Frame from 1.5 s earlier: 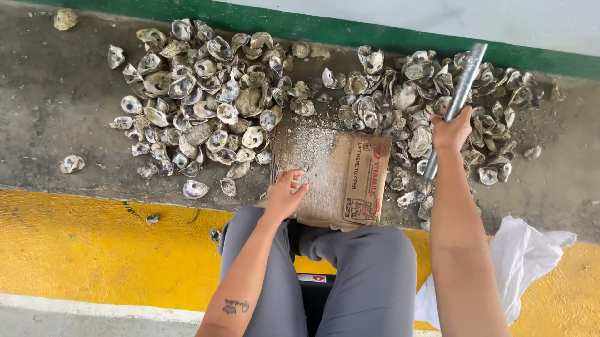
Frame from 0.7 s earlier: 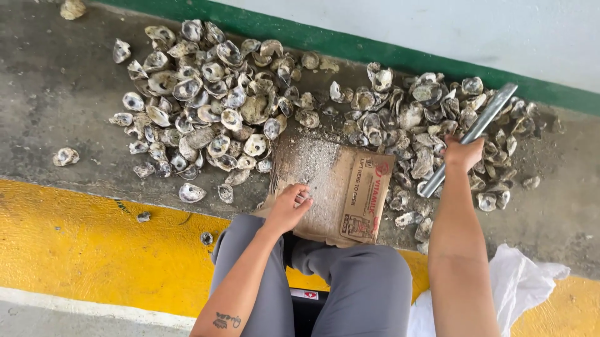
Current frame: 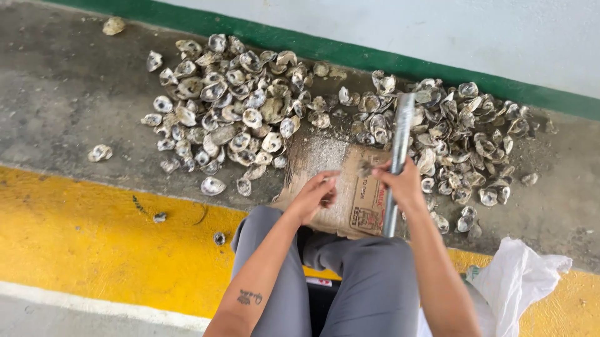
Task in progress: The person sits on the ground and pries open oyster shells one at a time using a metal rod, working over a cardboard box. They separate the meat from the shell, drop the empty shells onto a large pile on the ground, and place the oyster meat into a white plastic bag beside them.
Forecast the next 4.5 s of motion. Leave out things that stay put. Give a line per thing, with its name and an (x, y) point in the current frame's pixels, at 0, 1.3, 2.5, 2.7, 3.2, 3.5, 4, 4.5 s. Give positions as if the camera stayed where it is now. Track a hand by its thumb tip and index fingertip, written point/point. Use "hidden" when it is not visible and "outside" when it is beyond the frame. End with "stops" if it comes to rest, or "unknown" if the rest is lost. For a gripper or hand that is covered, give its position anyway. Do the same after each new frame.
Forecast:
metal rod: (398, 165) (341, 221) (337, 219) (335, 227) (337, 224) (344, 227) (353, 229) (336, 229)
small gray oyster shell: (328, 194) (315, 176) (315, 177) (315, 178) (314, 177) (313, 178) (322, 191) (315, 181)
left hand: (334, 184)/(338, 179) (311, 185)/(311, 173) (309, 183)/(310, 172) (308, 184)/(308, 171) (311, 184)/(307, 169) (311, 184)/(311, 176) (313, 190)/(306, 180) (311, 182)/(306, 179)
right hand: (375, 171)/(386, 166) (335, 211)/(344, 201) (331, 214)/(344, 200) (327, 216)/(338, 205) (329, 216)/(340, 205) (336, 217)/(345, 208) (349, 218)/(351, 209) (327, 218)/(338, 208)

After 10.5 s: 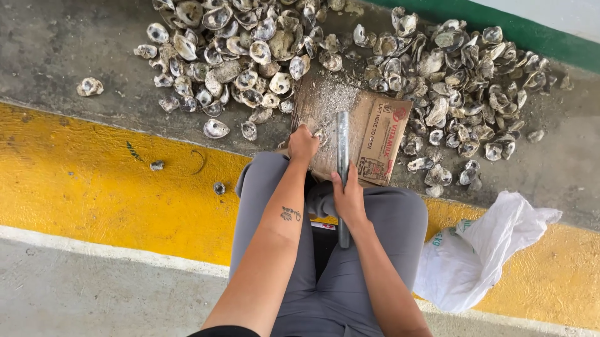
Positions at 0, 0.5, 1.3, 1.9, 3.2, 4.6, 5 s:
right hand: (334, 173)/(348, 160) (329, 180)/(340, 169) (331, 178)/(343, 168) (336, 174)/(349, 162) (337, 176)/(347, 166) (337, 178)/(353, 163) (333, 183)/(349, 167)

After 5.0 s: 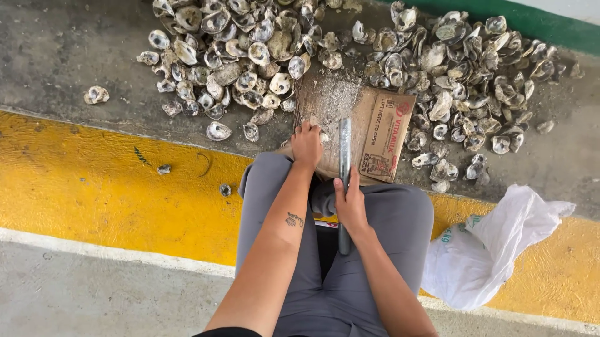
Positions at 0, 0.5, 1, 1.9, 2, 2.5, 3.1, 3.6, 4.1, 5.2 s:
metal rod: (345, 186) (343, 192) (344, 186) (359, 192) (359, 190) (472, 128) (463, 121) (400, 151) (356, 196) (343, 187)
large whitish oyster shell: hidden hidden hidden hidden hidden hidden hidden (377, 137) (308, 123) (316, 132)
left hand: (316, 139)/(317, 130) (315, 136)/(318, 127) (316, 139)/(315, 128) (314, 140)/(314, 130) (319, 138)/(313, 133) (303, 110)/(288, 93) (321, 132)/(318, 117) (369, 143)/(369, 139) (303, 127)/(303, 121) (306, 142)/(310, 133)
right hand: (337, 180)/(353, 164) (335, 181)/(344, 169) (337, 178)/(351, 164) (354, 180)/(361, 169) (355, 178)/(361, 167) (452, 119)/(471, 113) (447, 125)/(466, 117) (388, 145)/(399, 137) (348, 191)/(354, 180) (336, 186)/(348, 176)

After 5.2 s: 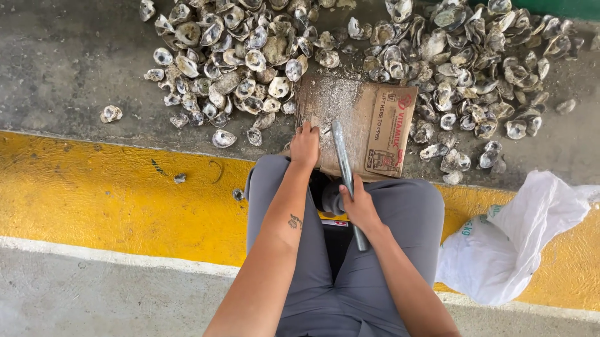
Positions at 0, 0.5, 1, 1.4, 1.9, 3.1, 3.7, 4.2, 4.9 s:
metal rod: (350, 185) (354, 180) (359, 170) (359, 179) (357, 181) (347, 184) (354, 172) (349, 180) (351, 176)
left hand: (312, 142)/(315, 133) (313, 142)/(315, 133) (313, 142)/(316, 131) (311, 139)/(310, 130) (314, 145)/(296, 127) (316, 137)/(310, 137) (314, 137)/(309, 135) stops
right hand: (342, 186)/(355, 174) (345, 184)/(357, 168) (349, 179)/(364, 164) (349, 184)/(360, 169) (349, 183)/(360, 168) (340, 185)/(354, 166) (342, 182)/(358, 164) stops

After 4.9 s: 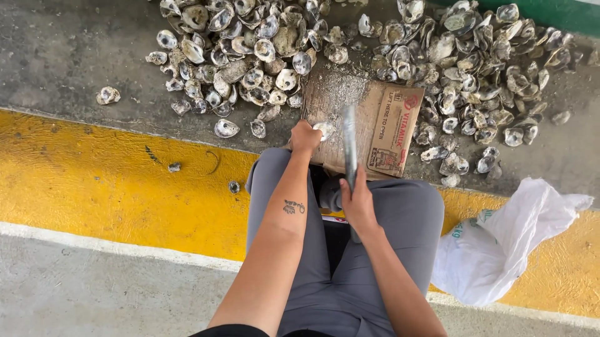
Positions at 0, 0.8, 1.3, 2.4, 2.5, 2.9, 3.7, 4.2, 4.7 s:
metal rod: (352, 174) (348, 182) (352, 179) (352, 178) (358, 167) (358, 168) (366, 177) (357, 188) (357, 178)
left hand: (315, 134)/(308, 128) (317, 134)/(310, 129) (317, 130)/(309, 124) (317, 129)/(307, 117) (317, 127)/(308, 117) (317, 127)/(311, 119) (318, 130)/(317, 125) (314, 140)/(318, 123) (320, 139)/(318, 119)
right hand: (345, 179)/(362, 163) (343, 181)/(359, 164) (341, 182)/(356, 167) (344, 178)/(358, 161) (347, 175)/(362, 158) (349, 174)/(364, 157) (355, 175)/(361, 173) (348, 184)/(357, 176) (347, 180)/(358, 169)

